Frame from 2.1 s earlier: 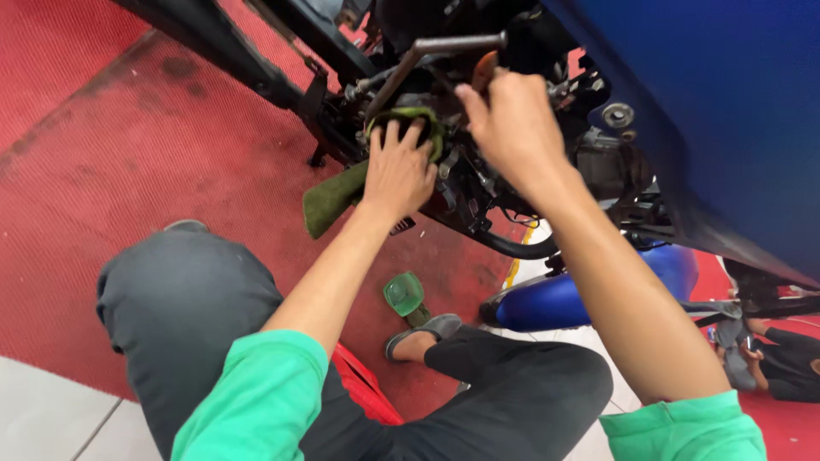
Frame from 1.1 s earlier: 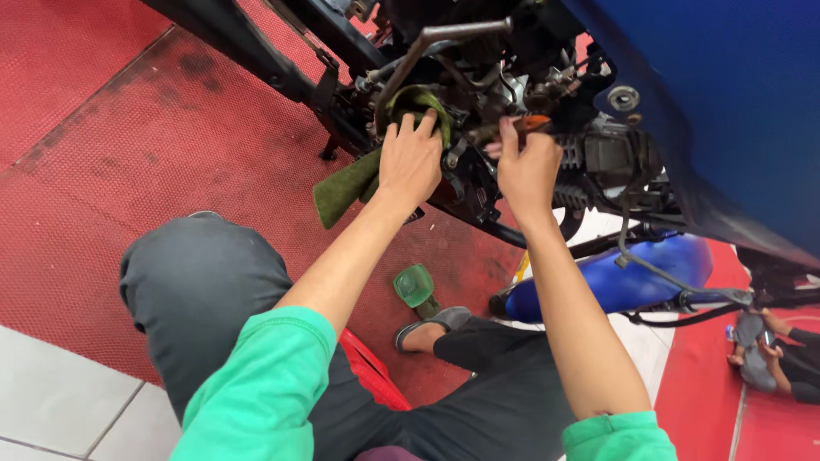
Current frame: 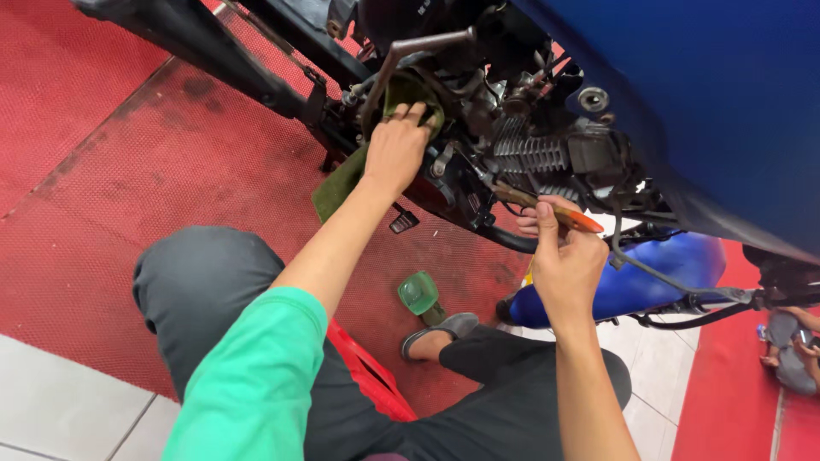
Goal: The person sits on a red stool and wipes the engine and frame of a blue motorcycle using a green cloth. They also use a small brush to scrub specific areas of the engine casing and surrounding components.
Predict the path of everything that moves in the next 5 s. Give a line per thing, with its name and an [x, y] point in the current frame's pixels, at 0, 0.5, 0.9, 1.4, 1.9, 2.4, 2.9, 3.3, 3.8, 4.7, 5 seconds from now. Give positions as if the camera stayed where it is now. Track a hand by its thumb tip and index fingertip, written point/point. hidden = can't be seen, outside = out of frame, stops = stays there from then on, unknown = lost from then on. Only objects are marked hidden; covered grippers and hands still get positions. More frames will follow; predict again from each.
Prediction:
green cloth: [351, 174] [346, 195] [348, 191] [346, 191] [365, 212] [360, 174] [349, 181] [347, 196] [356, 184] [364, 180] [384, 156]
small brush with orange-tipped handle: [546, 207] [546, 237] [545, 247] [533, 258] [535, 267] [529, 283] [528, 278] [526, 281] [545, 306] [541, 318] [518, 306]
left hand: [420, 135]/[429, 122] [398, 146]/[394, 121] [404, 138]/[395, 124] [397, 134]/[394, 125] [370, 135]/[367, 137] [407, 154]/[404, 144] [390, 151]/[391, 152] [393, 157]/[399, 138] [391, 172]/[398, 146] [383, 192]/[398, 160] [388, 182]/[403, 157]
right hand: [542, 204]/[539, 199] [545, 233]/[538, 228] [542, 245]/[538, 239] [530, 258]/[525, 250] [534, 265]/[526, 259] [528, 280]/[523, 273] [524, 276]/[519, 268] [526, 279]/[521, 270] [543, 301]/[539, 290] [540, 317]/[535, 305] [520, 306]/[517, 297]

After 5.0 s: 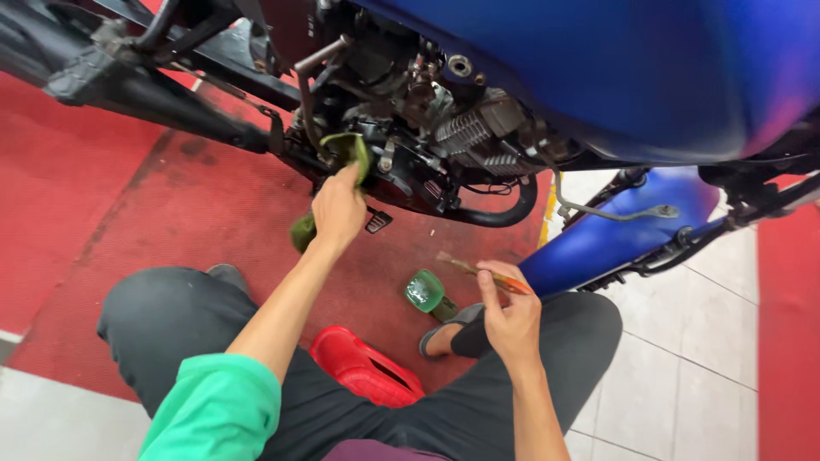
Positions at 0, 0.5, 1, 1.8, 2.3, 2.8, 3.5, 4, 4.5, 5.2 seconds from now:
green cloth: [343, 166] [393, 238] [340, 189] [522, 212] [495, 216] [512, 199] [494, 211] [414, 151] [416, 152] [369, 158]
small brush with orange-tipped handle: [484, 274] [436, 219] [403, 274] [512, 273] [525, 278] [527, 275] [515, 273] [523, 274] [513, 270] [442, 288]
left hand: [352, 188]/[361, 163] [375, 230]/[410, 205] [358, 206]/[355, 195] [518, 171]/[514, 180] [455, 189]/[472, 180] [533, 224]/[539, 207] [507, 219]/[509, 198] [459, 147]/[447, 123] [466, 141]/[461, 126] [366, 164]/[364, 146]
right hand: [484, 273]/[483, 266] [416, 222]/[414, 215] [395, 281]/[390, 250] [498, 269]/[501, 264] [514, 271]/[517, 274] [516, 270]/[516, 268] [504, 270]/[504, 269] [509, 266]/[507, 264] [498, 263]/[498, 262] [439, 272]/[441, 280]

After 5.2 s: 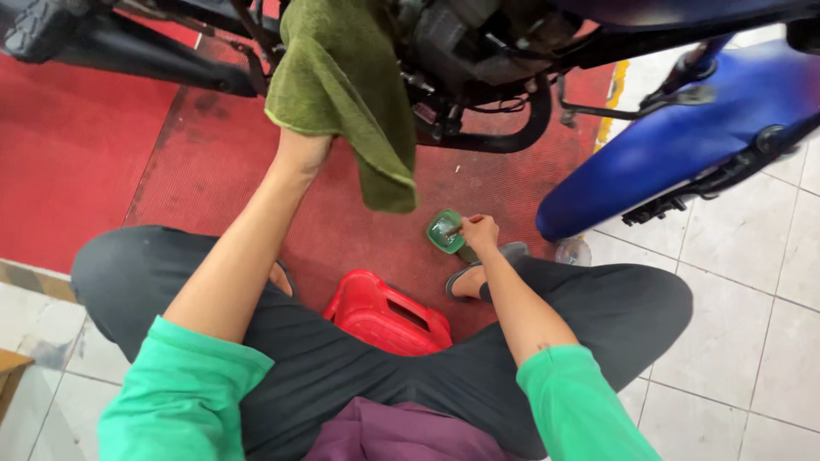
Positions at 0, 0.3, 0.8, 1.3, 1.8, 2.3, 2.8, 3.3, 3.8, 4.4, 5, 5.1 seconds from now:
green cloth: [343, 83] [310, 75] [326, 77] [332, 65] [342, 73] [336, 74] [335, 74] [334, 70] [326, 72] [323, 73] [295, 66] [285, 63]
small brush with orange-tipped handle: [463, 227] [453, 232] [484, 115] [420, 6] [443, 17] [443, 37] [443, 12] outside [400, 31] [433, 28] outside outside
left hand: [339, 91]/[338, 70] [299, 92]/[306, 70] [334, 80]/[320, 50] [343, 84]/[332, 51] [352, 93]/[341, 61] [341, 87]/[329, 51] [345, 88]/[336, 56] [352, 102]/[342, 75] [339, 99]/[326, 69] [334, 94]/[325, 65] [297, 64]/[283, 32] [293, 65]/[278, 32]
right hand: [458, 210]/[462, 219] [439, 218]/[444, 215] [485, 121]/[476, 118] outside outside [435, 29]/[448, 5] outside outside [398, 29]/outside [430, 10]/outside outside outside

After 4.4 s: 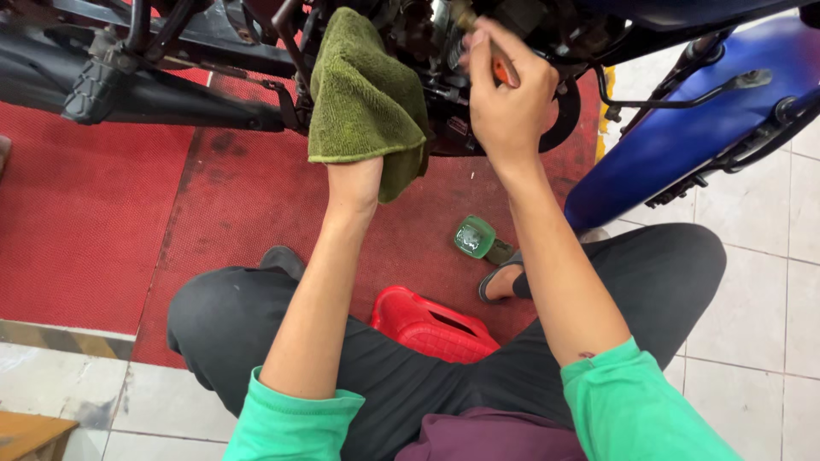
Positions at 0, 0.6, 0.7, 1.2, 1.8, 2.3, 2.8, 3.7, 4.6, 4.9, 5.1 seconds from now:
green cloth: [366, 100] [342, 97] [333, 95] [312, 106] [310, 95] [310, 106] [320, 96] [260, 215] [279, 105] [252, 219] [225, 244]
small brush with orange-tipped handle: [484, 46] [411, 21] [380, 20] [381, 41] [376, 21] [368, 5] [367, 3] [370, 2] [362, 2] outside outside
left hand: [380, 118]/[366, 92] [347, 94]/[328, 66] [344, 96]/[323, 67] [311, 109]/[296, 86] [319, 106]/[298, 77] [321, 100]/[298, 59] [338, 88]/[325, 54] [331, 66]/[318, 48] outside [304, 101]/[293, 118] [283, 122]/[269, 125]
right hand: [483, 31]/[485, 10] [381, 1]/outside [372, 4]/outside [364, 28]/[370, 8] [357, 6]/outside [349, 22]/outside [360, 29]/outside [364, 20]/outside [357, 22]/outside outside outside

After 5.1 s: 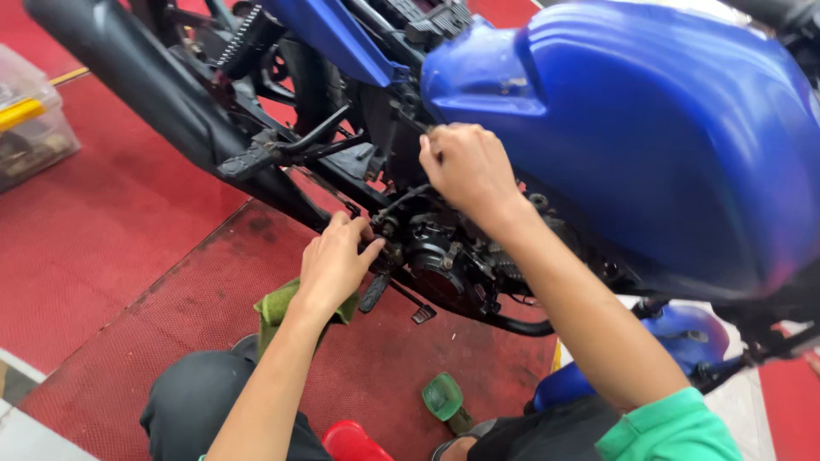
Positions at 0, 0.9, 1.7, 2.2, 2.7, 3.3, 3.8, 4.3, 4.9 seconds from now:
green cloth: [282, 311] [399, 167] [418, 178] [435, 245] [424, 192] [380, 206] [399, 190] [416, 159] [406, 148]
small brush with orange-tipped handle: [432, 138] [440, 120] [512, 160] [485, 175] [503, 177] [458, 131] [457, 105] [542, 136] [568, 176]
metal kick-start lever: [395, 202] hidden hidden hidden hidden hidden [353, 238] [332, 240] [332, 240]
left hand: [381, 240]/[366, 237] [410, 138]/[378, 81] [398, 167]/[402, 111] [442, 216]/[452, 189] [391, 162]/[367, 140] [415, 195]/[403, 178] [437, 193]/[434, 175] [418, 158]/[409, 146] [402, 161]/[397, 148]
right hand: [420, 139]/[436, 149] [422, 119]/[442, 136] [485, 117]/[478, 132] [447, 166]/[444, 167] [468, 177]/[462, 165] [460, 109]/[457, 127] [423, 93]/[448, 128] [555, 104]/[536, 122] [581, 155]/[562, 165]

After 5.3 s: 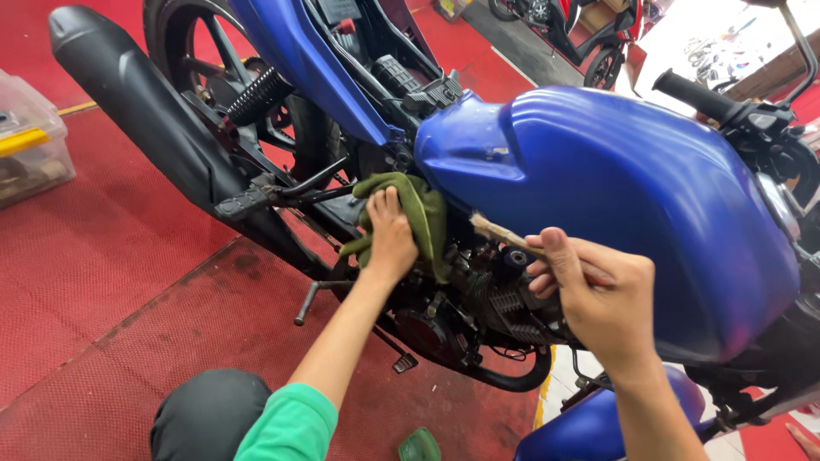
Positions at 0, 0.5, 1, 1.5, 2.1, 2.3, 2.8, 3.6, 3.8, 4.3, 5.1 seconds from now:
green cloth: [413, 218] [395, 206] [389, 246] [381, 265] [396, 272] [371, 272] [390, 276] [385, 271] [389, 271] [384, 266] [384, 266]
small brush with orange-tipped handle: [534, 248] [540, 273] [555, 289] [549, 292] [564, 329] [556, 326] [562, 349] [561, 359] [562, 358] [552, 364] [542, 378]
left hand: [402, 220]/[398, 198] [395, 210]/[392, 195] [383, 245]/[376, 228] [387, 271]/[391, 255] [421, 292]/[427, 282] [389, 292]/[394, 283] [453, 283]/[450, 282] [439, 281]/[448, 265] [450, 279]/[449, 270] [410, 283]/[418, 260] [382, 273]/[367, 256]
right hand: [547, 234]/[532, 238] [552, 262]/[537, 264] [572, 278]/[555, 280] [564, 284]/[548, 284] [582, 322]/[567, 319] [571, 317]/[556, 312] [577, 342]/[562, 336] [578, 354]/[559, 346] [582, 354]/[563, 348] [571, 357]/[548, 351] [564, 367]/[540, 363]

